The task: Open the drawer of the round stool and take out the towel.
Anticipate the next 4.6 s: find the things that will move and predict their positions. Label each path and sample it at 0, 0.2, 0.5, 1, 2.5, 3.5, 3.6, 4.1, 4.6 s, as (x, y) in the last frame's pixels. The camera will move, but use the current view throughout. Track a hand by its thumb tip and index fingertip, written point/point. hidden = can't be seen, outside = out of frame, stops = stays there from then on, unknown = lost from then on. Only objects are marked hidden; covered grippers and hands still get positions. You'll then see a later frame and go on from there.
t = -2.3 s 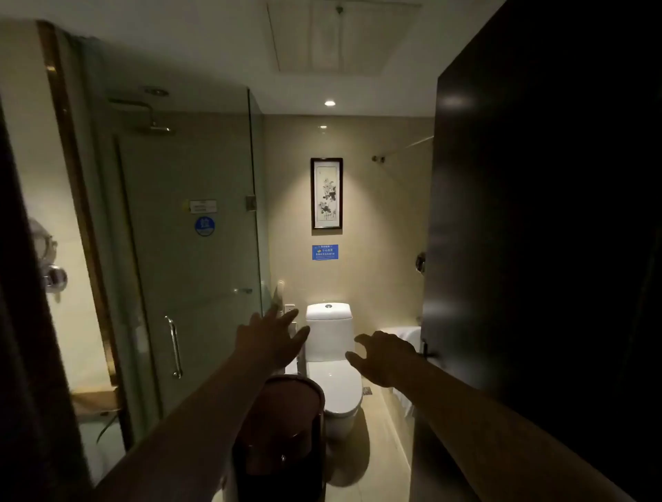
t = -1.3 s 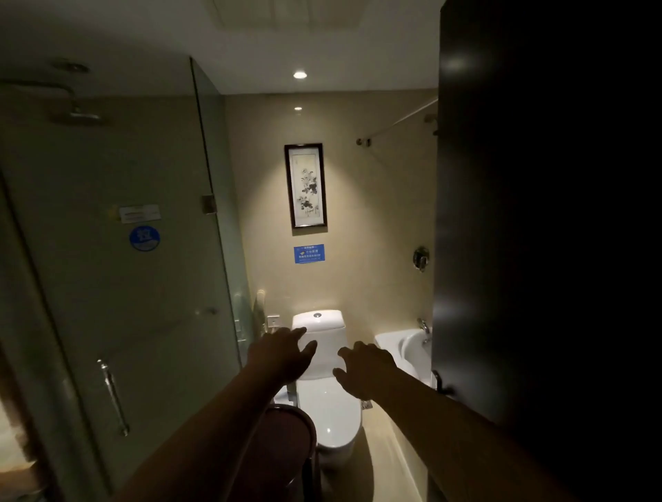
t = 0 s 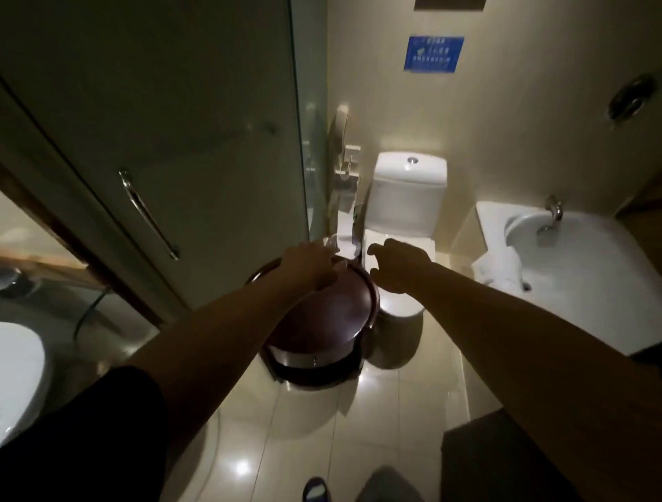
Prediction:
dark wooden stool drawer: (313, 358) (313, 358) (313, 358) (313, 358) (307, 354) (311, 375) stops
left hand: (346, 262)/(338, 256) (339, 291)/(332, 281) (320, 298)/(317, 288) (278, 354)/(290, 334) (295, 366)/(302, 341) (306, 426)/(308, 425) (306, 434)/(307, 435) (307, 409)/(305, 384) (291, 396)/(299, 385)
right hand: (373, 267)/(371, 254) (367, 282)/(364, 269) (337, 295)/(335, 279) (301, 361)/(303, 344) (312, 375)/(314, 361) (319, 412)/(322, 416) (321, 424)/(324, 425) (317, 409)/(328, 386) (337, 408)/(325, 374)

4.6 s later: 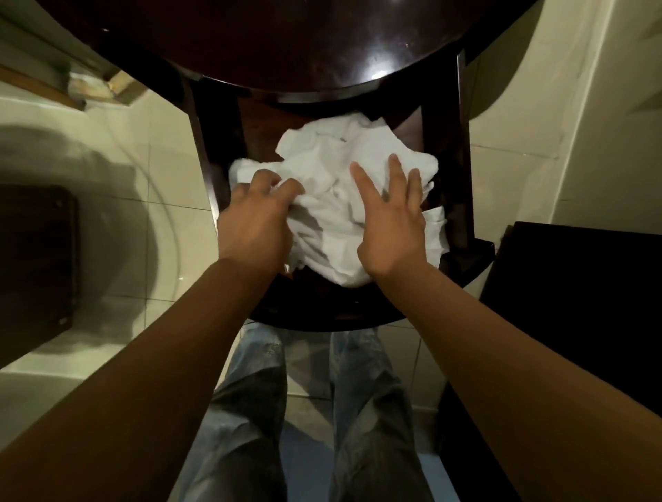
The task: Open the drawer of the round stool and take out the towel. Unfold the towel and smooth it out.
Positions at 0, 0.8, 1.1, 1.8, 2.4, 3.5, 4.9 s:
dark wooden stool drawer: (343, 219) (343, 219) (343, 219) (343, 219) (343, 219) (329, 203) (311, 122)
white hand towel: (333, 197) (319, 84) outside outside outside stops
left hand: (277, 217)/(293, 189) (278, 113)/(259, 70) outside outside (311, 52)/outside (308, 323)/(327, 233) (267, 172)/(273, 81)
right hand: (387, 239)/(361, 160) (378, 109)/(377, 44) unknown

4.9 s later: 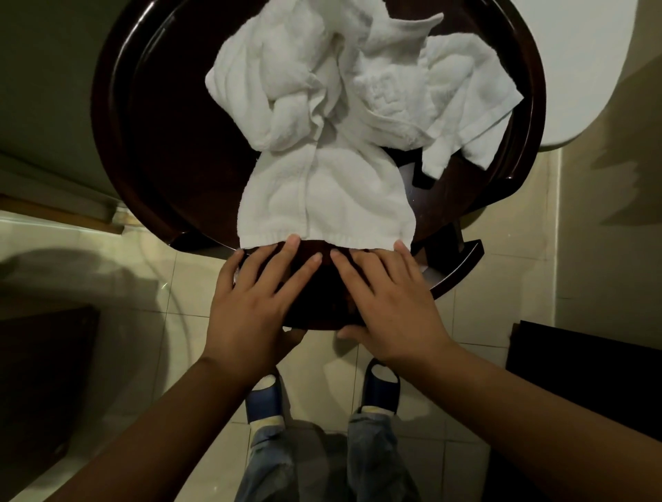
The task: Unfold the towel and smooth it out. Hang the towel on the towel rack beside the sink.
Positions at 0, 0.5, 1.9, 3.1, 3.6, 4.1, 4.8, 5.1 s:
dark wooden stool drawer: (341, 290) (324, 266) (341, 261) (341, 261) hidden hidden hidden hidden
white hand towel: (336, 119) (336, 119) (333, 131) (268, 106) hidden hidden hidden hidden
left hand: (299, 322)/(308, 255) (291, 258)/(309, 226) (336, 127)/outside (231, 118)/outside unknown
right hand: (342, 328)/(344, 249) (354, 249)/(337, 242) (327, 133)/outside (292, 12)/outside unknown

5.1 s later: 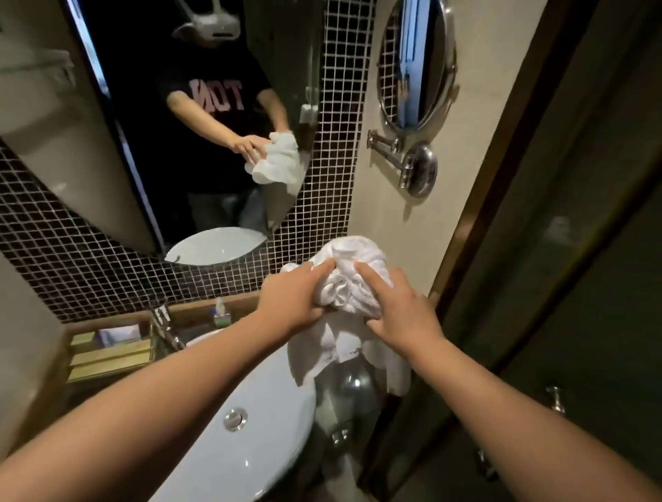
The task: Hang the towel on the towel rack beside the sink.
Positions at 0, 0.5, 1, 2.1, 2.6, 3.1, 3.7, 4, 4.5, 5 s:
white hand towel: (344, 305) (330, 330) (338, 369) (348, 353) (334, 301) (344, 329) (349, 302) (364, 282) (369, 192) (339, 155)
left hand: (335, 299)/(336, 249) (326, 331)/(324, 298) (343, 375)/(334, 345) (326, 317)/(330, 310) (322, 268)/(339, 256) (333, 267)/(343, 263) (341, 240)/(343, 238) (343, 240)/(347, 229) (363, 263)/(352, 245) (302, 180)/(311, 179)
right hand: (370, 315)/(358, 263) (343, 336)/(341, 297) (353, 374)/(351, 339) (349, 371)/(363, 319) (346, 330)/(346, 298) (356, 319)/(353, 307) (360, 254)/(356, 261) (372, 203)/(366, 204) (404, 84)/(399, 85) outside

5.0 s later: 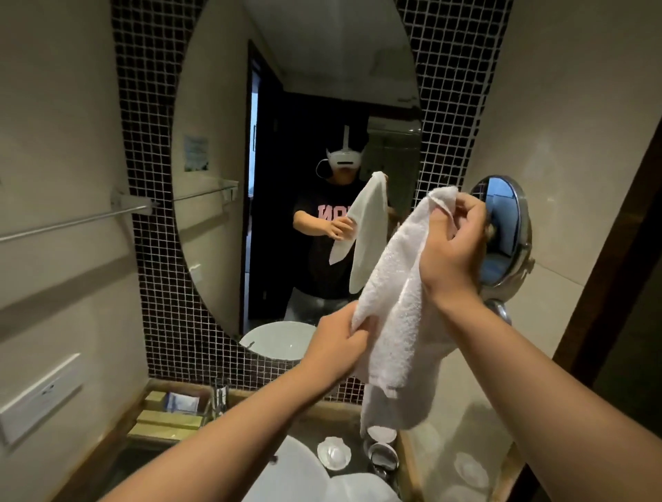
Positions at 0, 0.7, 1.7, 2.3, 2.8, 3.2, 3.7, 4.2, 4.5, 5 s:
white hand towel: (403, 311) (242, 237) (267, 229) (255, 189) (254, 194) (253, 209) (263, 220) (256, 221) (237, 206) (262, 222)
left hand: (369, 321)/(377, 322) (217, 168)/(240, 153) (268, 168)/(269, 147) (229, 121)/(232, 110) (237, 197)/(248, 149) (216, 155)/(222, 160) (241, 140)/(243, 147) (236, 124)/(245, 142) (247, 123)/(255, 131) (269, 150)/(271, 148)
right hand: (442, 206)/(451, 198) (281, 215)/(296, 145) (282, 185)/(270, 155) (287, 130)/(300, 99) (284, 110)/(280, 101) (276, 159)/(271, 141) (311, 151)/(309, 158) (293, 175)/(293, 171) (275, 185)/(254, 173) (264, 149)/(270, 157)

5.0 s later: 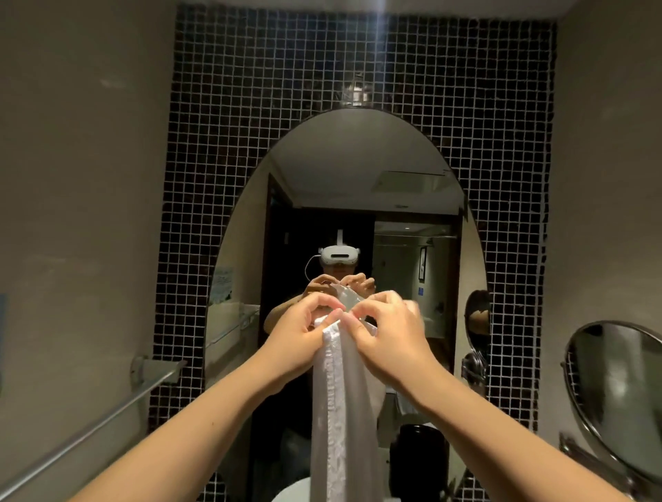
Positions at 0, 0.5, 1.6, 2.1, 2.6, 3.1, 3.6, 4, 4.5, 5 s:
white hand towel: (344, 414) (356, 406) (341, 438) (337, 478) (319, 465) (150, 498) outside outside outside outside
left hand: (344, 314)/(345, 310) (347, 319)/(351, 319) (303, 348)/(321, 331) (293, 371)/(312, 363) (275, 329)/(292, 310) (141, 369)/(135, 303) outside outside outside outside
right hand: (340, 315)/(343, 319) (353, 319)/(355, 325) (374, 346)/(370, 342) (370, 359)/(368, 357) (361, 325)/(355, 303) (224, 327)/(209, 311) outside outside outside outside

